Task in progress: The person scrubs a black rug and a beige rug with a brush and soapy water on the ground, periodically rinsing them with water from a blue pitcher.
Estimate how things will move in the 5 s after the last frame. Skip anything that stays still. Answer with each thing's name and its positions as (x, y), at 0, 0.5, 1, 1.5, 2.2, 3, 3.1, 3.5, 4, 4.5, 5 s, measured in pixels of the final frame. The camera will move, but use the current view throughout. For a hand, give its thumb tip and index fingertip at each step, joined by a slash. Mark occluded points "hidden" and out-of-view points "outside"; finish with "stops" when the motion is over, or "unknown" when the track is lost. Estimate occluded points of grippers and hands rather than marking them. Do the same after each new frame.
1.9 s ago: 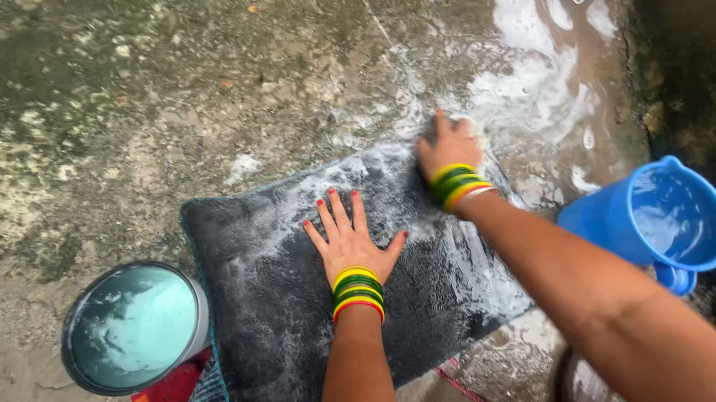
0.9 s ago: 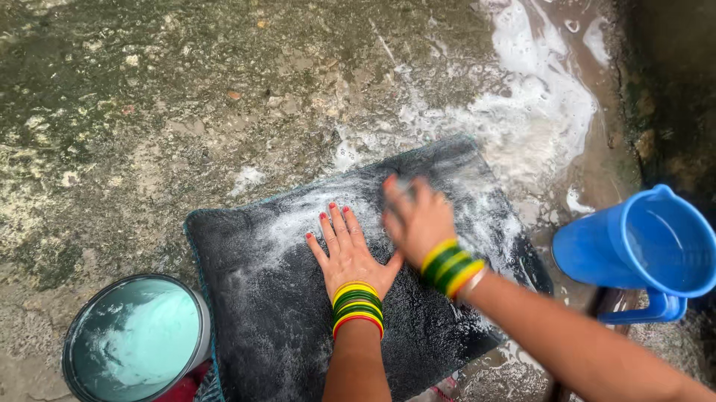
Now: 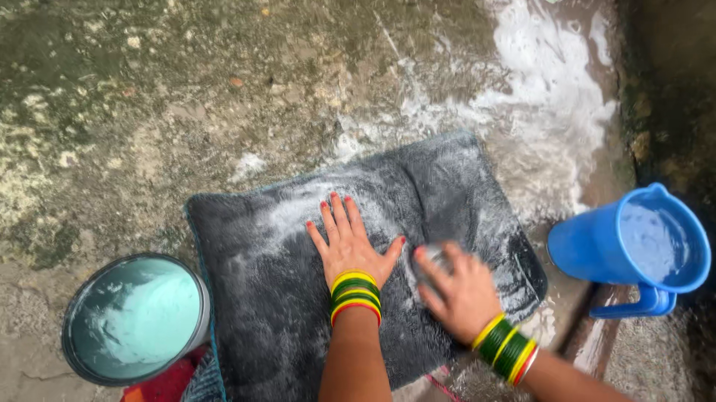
black rug with blue trim: (361, 266) (361, 266) (361, 266) (361, 266) (361, 266) (361, 266) (361, 266) (361, 266) (361, 266) (373, 274) (405, 292)
grey scrub brush: (431, 268) (457, 193) (451, 133) (452, 130) (443, 200) (445, 176) (450, 224) (492, 246) (522, 244) (550, 310) outside
left hand: (401, 238)/(342, 196) (396, 241)/(341, 200) (393, 240)/(337, 198) (398, 244)/(341, 202) (399, 244)/(342, 201) (402, 251)/(345, 209) (405, 257)/(347, 213) (431, 335)/(376, 260) outside/(398, 338) (422, 391)/(421, 336) (444, 360)/(429, 347)
right hand: (428, 272)/(429, 236) (441, 209)/(441, 176) (423, 139)/(437, 111) (428, 139)/(443, 109) (431, 219)/(432, 182) (441, 210)/(433, 160) (461, 251)/(441, 200) (497, 276)/(498, 228) (508, 237)/(530, 206) (513, 297)/(522, 307) (703, 175)/(652, 196)

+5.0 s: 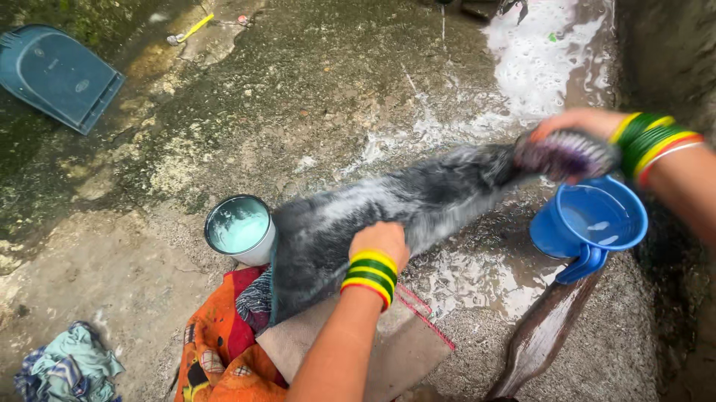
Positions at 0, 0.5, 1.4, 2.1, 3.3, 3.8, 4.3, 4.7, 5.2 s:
black rug with blue trim: (386, 218) (418, 176) (398, 192) (412, 187) (376, 204) stops
grey scrub brush: (568, 154) (523, 81) (431, 171) (426, 197) (424, 166) (436, 177) (360, 210) (354, 202) (318, 235)
left hand: (395, 244)/(393, 244) (383, 172)/(375, 168) (384, 241)/(358, 218) (364, 224)/(327, 181) (386, 231)/(358, 215) (391, 258)/(377, 229) (394, 265)/(381, 241) (393, 264)/(377, 234) (396, 260)/(380, 234)
right hand: (535, 133)/(528, 153) (516, 42)/(507, 58) (415, 183)/(437, 142) (418, 218)/(416, 182) (404, 177)/(410, 155) (422, 183)/(430, 162) (355, 223)/(350, 199) (351, 218)/(346, 196) (320, 258)/(308, 234)

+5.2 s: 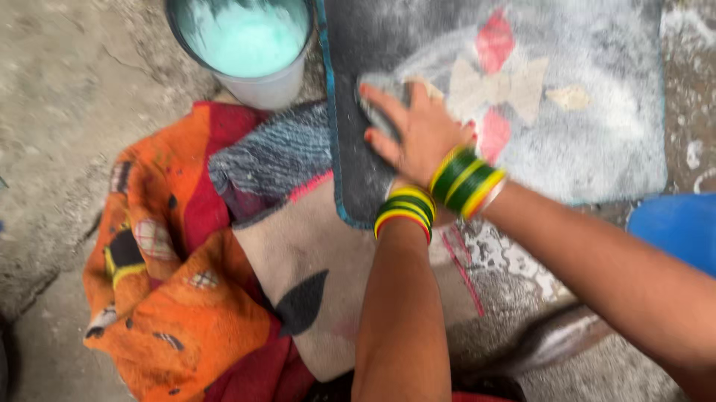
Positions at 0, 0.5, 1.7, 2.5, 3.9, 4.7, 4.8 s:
grey scrub brush: (386, 106) (393, 117) (398, 69) (391, 80) (389, 101) (517, 3) (391, 17)
left hand: (476, 190)/(465, 140) (474, 203)/(474, 156) (464, 201)/(474, 170) (467, 208)/(475, 177) (465, 201)/(460, 164) (485, 194)/(489, 144) (477, 202)/(476, 164)
right hand: (374, 143)/(372, 97) (381, 147)/(382, 100) (392, 106)/(376, 62) (388, 113)/(371, 75) (378, 126)/(358, 82) outside (381, 31)/outside

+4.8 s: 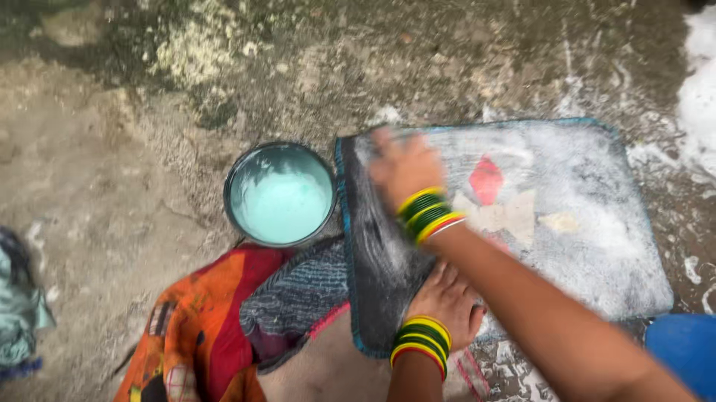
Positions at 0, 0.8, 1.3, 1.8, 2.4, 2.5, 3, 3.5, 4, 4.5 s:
grey scrub brush: (388, 156) (538, 172) (518, 209) (556, 205) (602, 228) (560, 230) (545, 229) (583, 219) (579, 202) (571, 178)
left hand: (480, 316)/(475, 276) (478, 303)/(474, 256) (481, 279)/(438, 227) (481, 271)/(440, 223) (479, 272)/(441, 222) (478, 272)/(441, 222) (481, 268)/(445, 219) (485, 267)/(449, 218) (483, 268)/(449, 217) (500, 247)/(464, 189)
right hand: (381, 167)/(386, 134) (519, 177)/(535, 149) (498, 214)/(515, 180) (537, 213)/(558, 182) (567, 227)/(596, 202) (538, 235)/(562, 210) (522, 237)/(544, 207) (561, 222)/(588, 197) (553, 203)/(583, 189) (548, 183)/(562, 159)

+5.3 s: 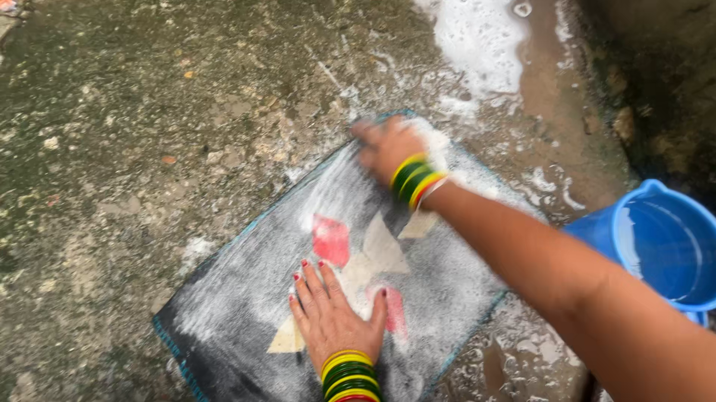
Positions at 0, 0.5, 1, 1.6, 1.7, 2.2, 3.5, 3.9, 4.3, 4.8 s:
grey scrub brush: (371, 141) (398, 194) (430, 255) (487, 226) (445, 256) (422, 288) (316, 304) (325, 350) (332, 341) (332, 341)
blue plastic pitcher: (654, 246) (654, 246) (654, 246) (654, 246) (654, 246) (654, 246) (654, 246) (654, 246) (654, 246) (486, 251)
left hand: (382, 291)/(316, 261) (379, 297)/(316, 264) (359, 289)/(315, 260) (343, 326)/(306, 283) (323, 342)/(274, 303) (284, 387)/(255, 350) outside/(219, 391) outside/(241, 376) (389, 359)/(335, 312) (406, 363)/(367, 318)
right hand: (360, 152)/(353, 125) (392, 214)/(384, 179) (425, 274)/(422, 236) (461, 257)/(467, 219) (432, 273)/(437, 231) (408, 311)/(417, 270) (315, 334)/(291, 297) (314, 392)/(301, 343) (600, 247)/(521, 261) (474, 277)/(473, 264)

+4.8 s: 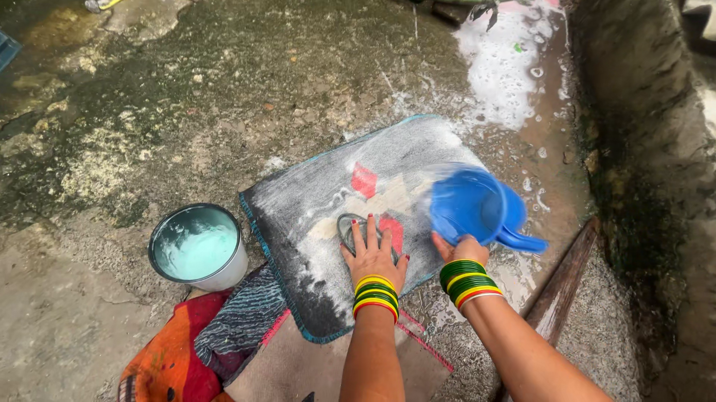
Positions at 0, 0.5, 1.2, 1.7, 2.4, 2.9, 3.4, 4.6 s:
grey scrub brush: (360, 234) (360, 234) (360, 234) (417, 194) (315, 215) (295, 196) (286, 198) (404, 140)
blue plastic pitcher: (475, 209) (556, 213) (538, 220) stops
left hand: (405, 262)/(385, 229) (359, 256)/(328, 227) (316, 264)/(297, 239) (320, 263)/(297, 236) (329, 245)/(298, 215) (333, 246)/(297, 215) (335, 234)/(292, 203) (332, 216)/(301, 196)
right hand: (466, 236)/(468, 232) (545, 224)/(536, 214) (347, 246)/(370, 200) (405, 202)/(416, 172) (312, 236)/(304, 207) (297, 216)/(289, 186) (291, 211)/(282, 184) (398, 145)/(400, 126)

